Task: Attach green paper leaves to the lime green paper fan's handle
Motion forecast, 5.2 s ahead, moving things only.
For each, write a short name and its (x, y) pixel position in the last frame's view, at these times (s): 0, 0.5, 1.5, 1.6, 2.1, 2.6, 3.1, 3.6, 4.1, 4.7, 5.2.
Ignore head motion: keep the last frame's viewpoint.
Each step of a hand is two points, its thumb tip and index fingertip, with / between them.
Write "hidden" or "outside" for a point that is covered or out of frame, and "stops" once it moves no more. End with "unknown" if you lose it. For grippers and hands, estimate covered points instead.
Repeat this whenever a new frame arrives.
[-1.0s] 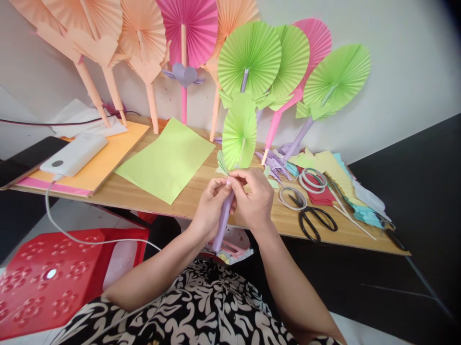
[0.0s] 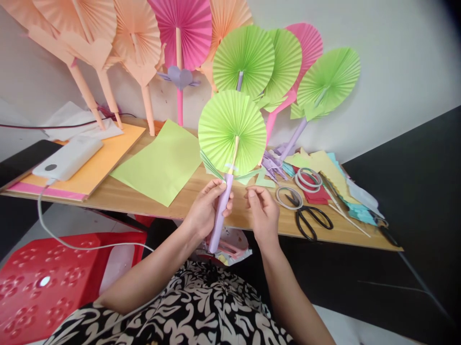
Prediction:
lime green paper fan with purple handle: (232, 166) (232, 169) (245, 170) (246, 173) (235, 189) (233, 194) (228, 194) (228, 191) stops
left hand: (229, 183)/(221, 187) (231, 185)/(223, 188) (227, 198)/(223, 190) (220, 195)/(218, 191) (226, 187)/(227, 179) (222, 198)/(221, 202) (217, 209)/(215, 213) (218, 203)/(219, 198) (217, 202)/(216, 209) (217, 202)/(216, 208) (214, 201)/(216, 203)
right hand: (250, 191)/(246, 191) (240, 193)/(238, 199) (244, 190)/(248, 205) (246, 193)/(248, 204) (247, 206)/(248, 215) (246, 207)/(247, 214) (238, 204)/(241, 207) (239, 202)/(242, 206) (236, 199)/(242, 206) (236, 197)/(240, 205) (249, 212)/(249, 203)

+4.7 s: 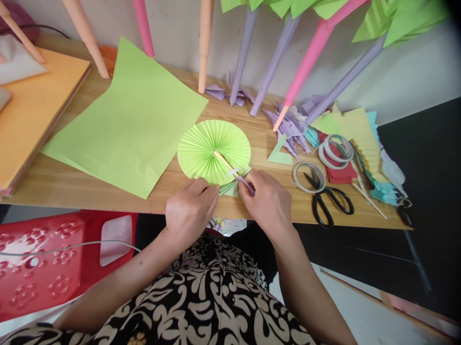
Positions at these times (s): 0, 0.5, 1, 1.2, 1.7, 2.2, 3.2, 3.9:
black scissors: (326, 196) (326, 196) (326, 196) (326, 196) (324, 197) (358, 219) (365, 252) (351, 242)
thin white tape roll: (308, 177) (308, 177) (308, 177) (308, 177) (310, 178) (313, 168) (339, 193) (337, 188)
left hand: (215, 189)/(214, 195) (211, 189)/(215, 189) (214, 193)/(216, 193) (242, 201)/(239, 205) (303, 175)/(295, 178) (302, 171)/(302, 175) (347, 207)/(332, 200) (339, 205)/(331, 202)
right hand: (241, 180)/(246, 190) (258, 199)/(258, 187) (307, 220)/(298, 210) (334, 216)/(330, 205) (325, 209)/(328, 193) (356, 232)/(358, 208) (390, 268)/(332, 229) (368, 250)/(324, 224)

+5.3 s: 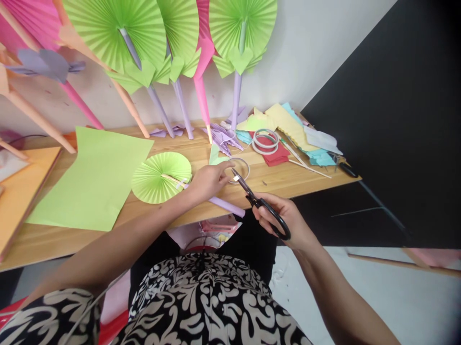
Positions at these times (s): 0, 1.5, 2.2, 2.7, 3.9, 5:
black scissors: (259, 205) (273, 176) stops
thin white tape roll: (237, 171) (231, 179) stops
small piece of white tape: (236, 178) (210, 204) (190, 206) hidden hidden hidden
left hand: (226, 178)/(233, 171) (210, 207)/(210, 213) (156, 205)/(160, 211) (165, 198)/(168, 204) stops
right hand: (255, 207)/(246, 198) (213, 205)/(210, 210) (194, 208)/(187, 209) (187, 215)/(180, 216) (180, 211)/(172, 212) (180, 211)/(173, 213)

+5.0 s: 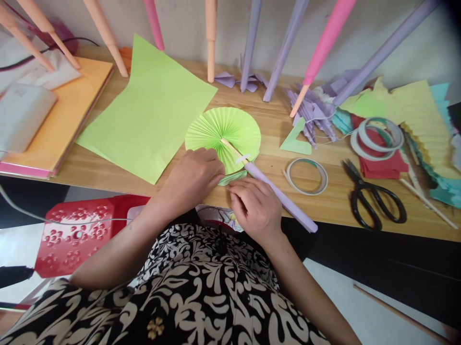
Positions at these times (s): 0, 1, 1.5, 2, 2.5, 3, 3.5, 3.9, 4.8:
small piece of white tape: hidden hidden (248, 172) (231, 169) (229, 167) (231, 165) hidden hidden hidden
right hand: (234, 193)/(228, 193) (234, 193)/(226, 192) (253, 179)/(244, 178) (235, 172)/(232, 174) (233, 170)/(231, 173) (236, 166)/(234, 169) (230, 169)/(233, 178) (229, 168)/(234, 178) (232, 164)/(232, 167)

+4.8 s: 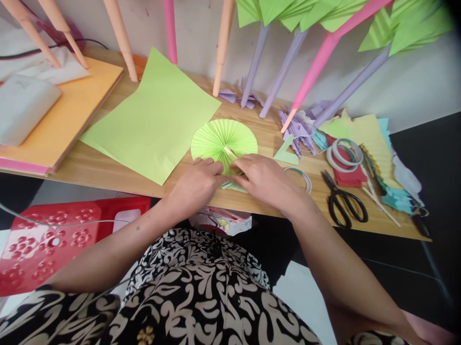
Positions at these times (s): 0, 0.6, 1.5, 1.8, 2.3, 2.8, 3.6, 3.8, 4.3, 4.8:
lime green paper fan with purple handle: (235, 159) (235, 159) (238, 163) (239, 162) (257, 134) (252, 124) (255, 131) (248, 128) (244, 134) (232, 159)
left hand: (223, 178)/(224, 183) (221, 177)/(221, 182) (219, 163)/(226, 166) (209, 166)/(218, 161) (205, 173)/(208, 171) (263, 197)/(261, 185) (237, 181)/(234, 186) (234, 174)/(231, 183) (228, 180)/(223, 161) (216, 197)/(221, 173)
right hand: (236, 169)/(235, 172) (247, 185)/(234, 183) (291, 210)/(281, 192) (280, 212)/(279, 196) (282, 208)/(282, 195) (270, 220)/(265, 201) (266, 150)/(270, 146) (266, 147)/(268, 145) (262, 164)/(266, 163) (243, 179)/(246, 182)

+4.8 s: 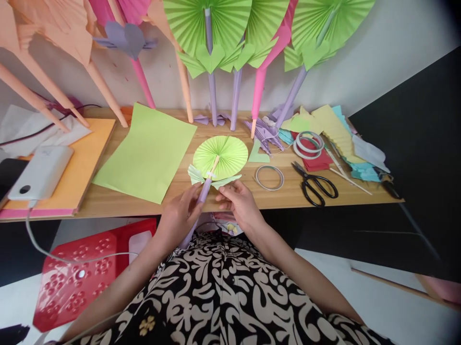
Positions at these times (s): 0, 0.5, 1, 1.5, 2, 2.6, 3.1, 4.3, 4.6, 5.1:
black scissors: (312, 183) (312, 183) (310, 183) (310, 185) (310, 224) (302, 223) (301, 221) (314, 223) (324, 195) (312, 187)
thin white tape roll: (269, 177) (269, 177) (269, 177) (271, 178) (280, 181) (294, 182) (297, 184) (293, 180) (287, 170) (284, 172)
left hand: (203, 204)/(204, 184) (207, 191)/(211, 181) (250, 179)/(246, 183) (253, 175)/(249, 178) (264, 184)/(263, 189) (281, 188)/(275, 188) (283, 188)/(278, 190) (280, 187)/(273, 190) (269, 180)/(268, 185) (272, 183)/(269, 187)
right hand: (218, 186)/(224, 187) (233, 198)/(227, 192) (319, 193)/(321, 181) (315, 195)/(317, 180) (310, 225)/(290, 212) (300, 225)/(279, 211) (298, 222)/(278, 211) (309, 222)/(286, 210) (312, 202)/(315, 188) (315, 194)/(312, 182)

